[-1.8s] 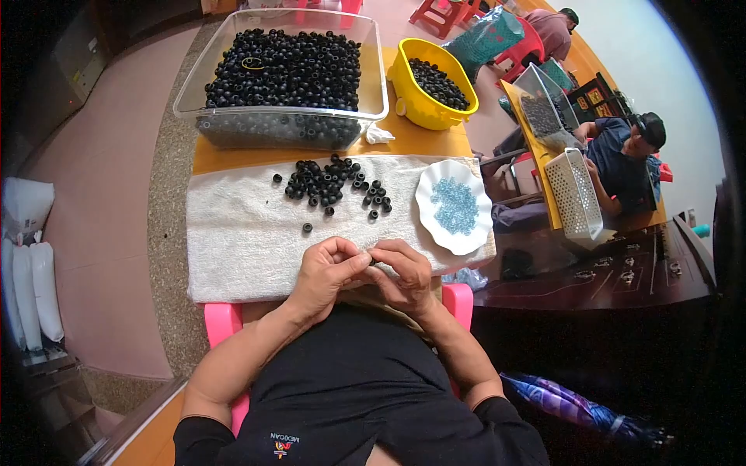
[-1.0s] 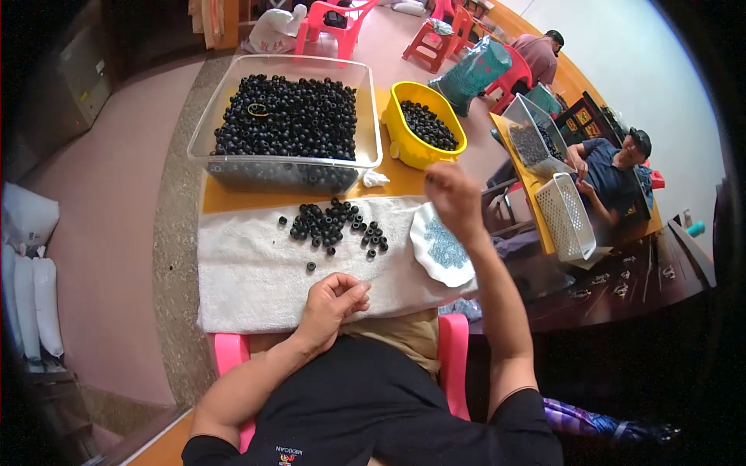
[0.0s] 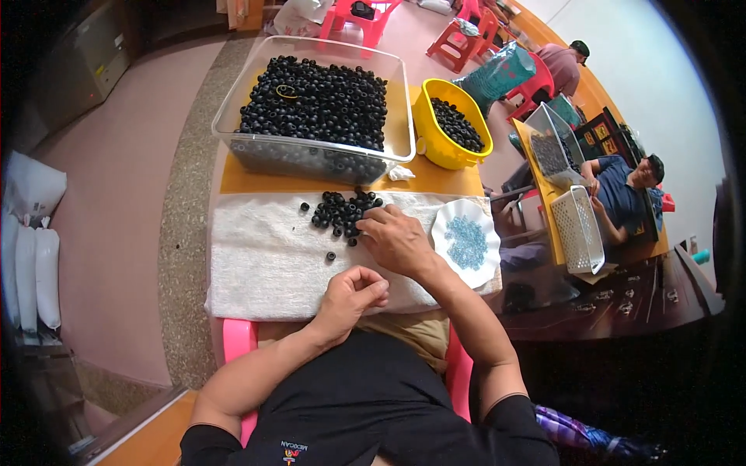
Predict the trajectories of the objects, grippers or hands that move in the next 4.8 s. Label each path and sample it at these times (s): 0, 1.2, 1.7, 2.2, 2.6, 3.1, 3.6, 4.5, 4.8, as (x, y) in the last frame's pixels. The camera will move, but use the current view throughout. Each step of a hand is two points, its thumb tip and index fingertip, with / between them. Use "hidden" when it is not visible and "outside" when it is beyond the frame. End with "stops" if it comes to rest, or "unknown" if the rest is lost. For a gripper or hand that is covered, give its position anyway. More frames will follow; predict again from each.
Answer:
right hand: (367, 238)/(363, 228) (362, 238)/(358, 228) (361, 224)/(357, 215) (343, 198)/(332, 185) (339, 200)/(339, 197) (351, 200)/(335, 187) (343, 192)/(346, 194) (329, 195)/(319, 190) (318, 188)/(320, 188)

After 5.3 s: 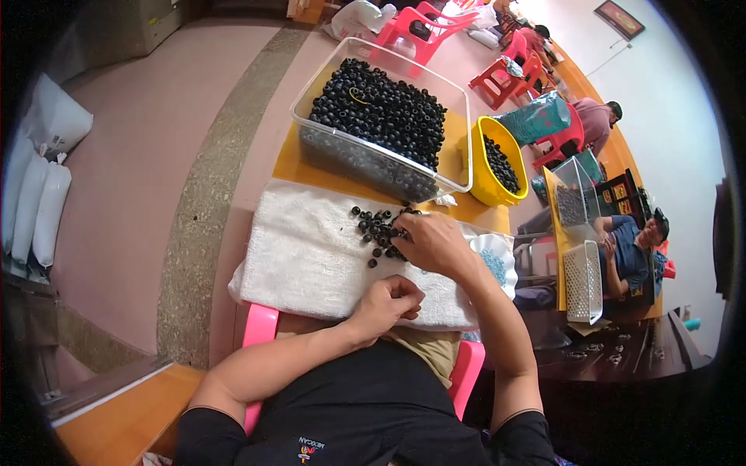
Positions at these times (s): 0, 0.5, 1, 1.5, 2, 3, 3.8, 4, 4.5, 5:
black bead: hidden (421, 292) (418, 299) (425, 308) (423, 306) stops
right hand: (400, 241)/(404, 229) (423, 302)/(420, 287) (421, 305)/(417, 286) (425, 317)/(425, 301) (416, 317)/(420, 301) (479, 270)/(478, 264) (479, 272)/(479, 266) (482, 269)/(480, 264) (487, 272)/(484, 270) (426, 295)/(422, 297)

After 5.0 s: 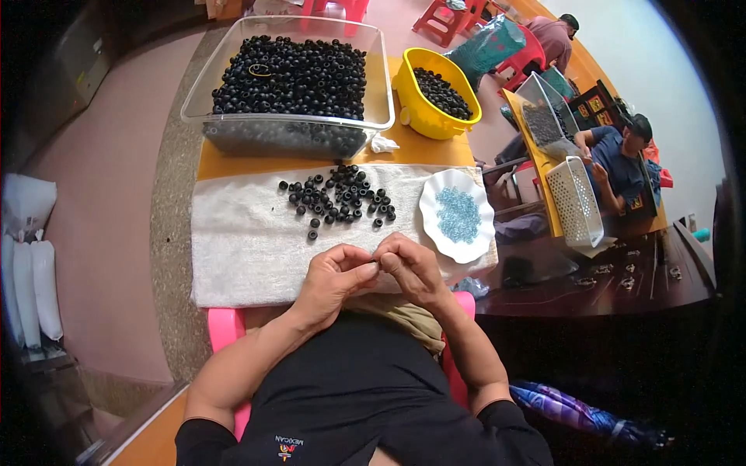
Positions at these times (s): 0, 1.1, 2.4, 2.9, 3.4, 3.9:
left hand: (371, 266)/(371, 259) (381, 282)/(378, 272) (378, 272)/(377, 264) (375, 269)/(374, 262) (373, 268)/(372, 261) (370, 263)/(369, 249)
right hand: (382, 256)/(379, 260) (384, 267)/(385, 264) (347, 201)/(348, 201) (353, 205)/(353, 206) (355, 207)/(352, 202) (372, 225)/(371, 216)

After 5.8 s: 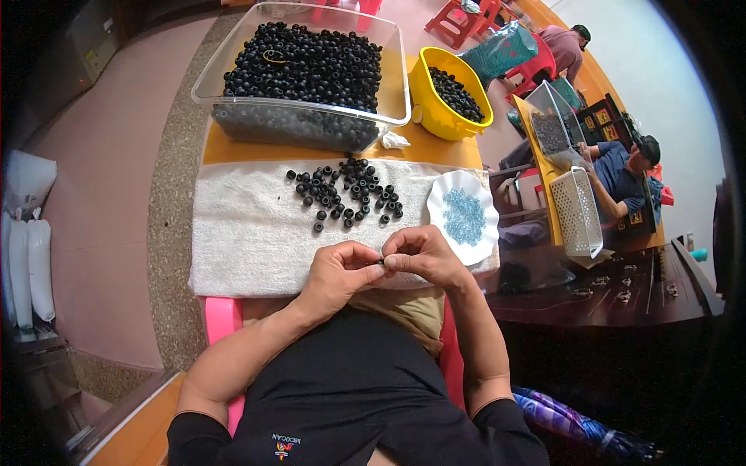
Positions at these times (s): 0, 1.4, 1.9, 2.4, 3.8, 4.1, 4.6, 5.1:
left hand: (380, 269)/(381, 260) (377, 263)/(373, 260) (377, 263)/(374, 259) (380, 262)/(376, 259) (377, 261)/(371, 258) stops
right hand: (388, 264)/(387, 260) (387, 260)/(382, 253) (389, 263)/(388, 251) (385, 272)/(390, 248) (378, 271)/(387, 261) (379, 268)/(389, 254) (441, 186)/(445, 178) (459, 139)/(459, 130)

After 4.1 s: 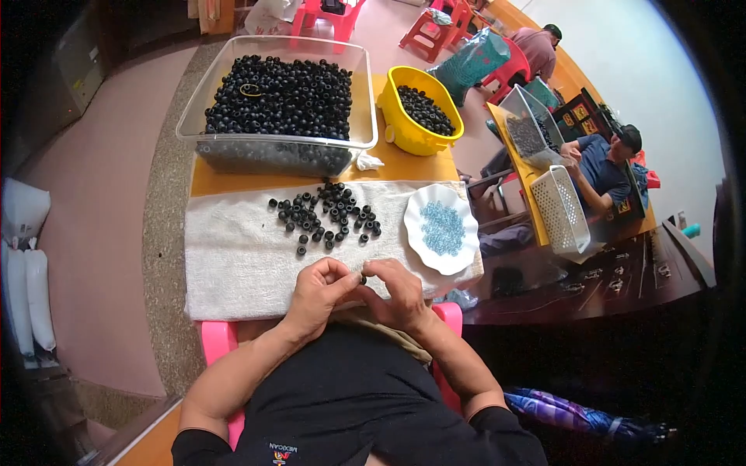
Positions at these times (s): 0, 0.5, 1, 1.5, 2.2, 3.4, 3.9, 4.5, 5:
black bead: (364, 239) (364, 239) (364, 239) (363, 240) (355, 263) (363, 281) stops
left hand: (354, 275)/(350, 275) (352, 274)/(349, 275) (356, 275)/(354, 275) (357, 276)/(357, 276) (348, 267)/(353, 266) (357, 278)/(359, 273) (357, 277)/(359, 274) (360, 279)/(362, 275) (362, 283)/(365, 280)
right hand: (361, 284)/(368, 270) (414, 201)/(416, 193) (430, 153)/(430, 144) (368, 248)/(366, 235) (360, 269)/(359, 261) (426, 229)/(423, 225) (429, 232)/(425, 222) (384, 278)/(384, 272) (381, 285)/(380, 281)

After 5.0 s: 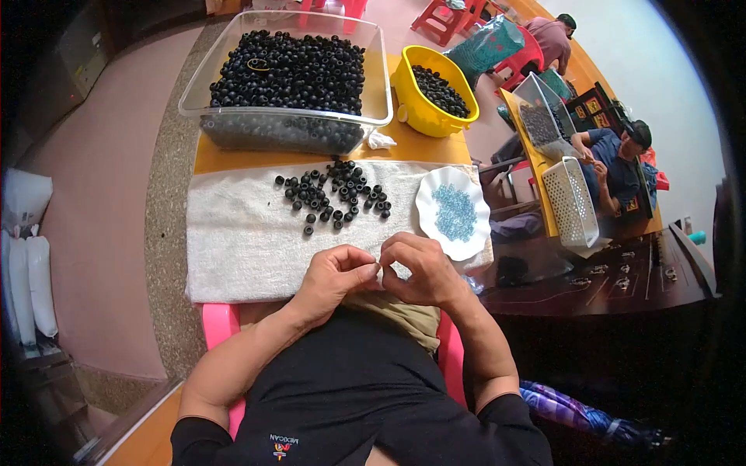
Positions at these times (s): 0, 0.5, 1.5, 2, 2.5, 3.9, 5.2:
right hand: (391, 269)/(390, 265) (390, 267)/(391, 264) (387, 272)/(395, 265) (390, 273)/(395, 269) (390, 278)/(392, 275) (366, 205)/(363, 198) (380, 247)/(380, 247)

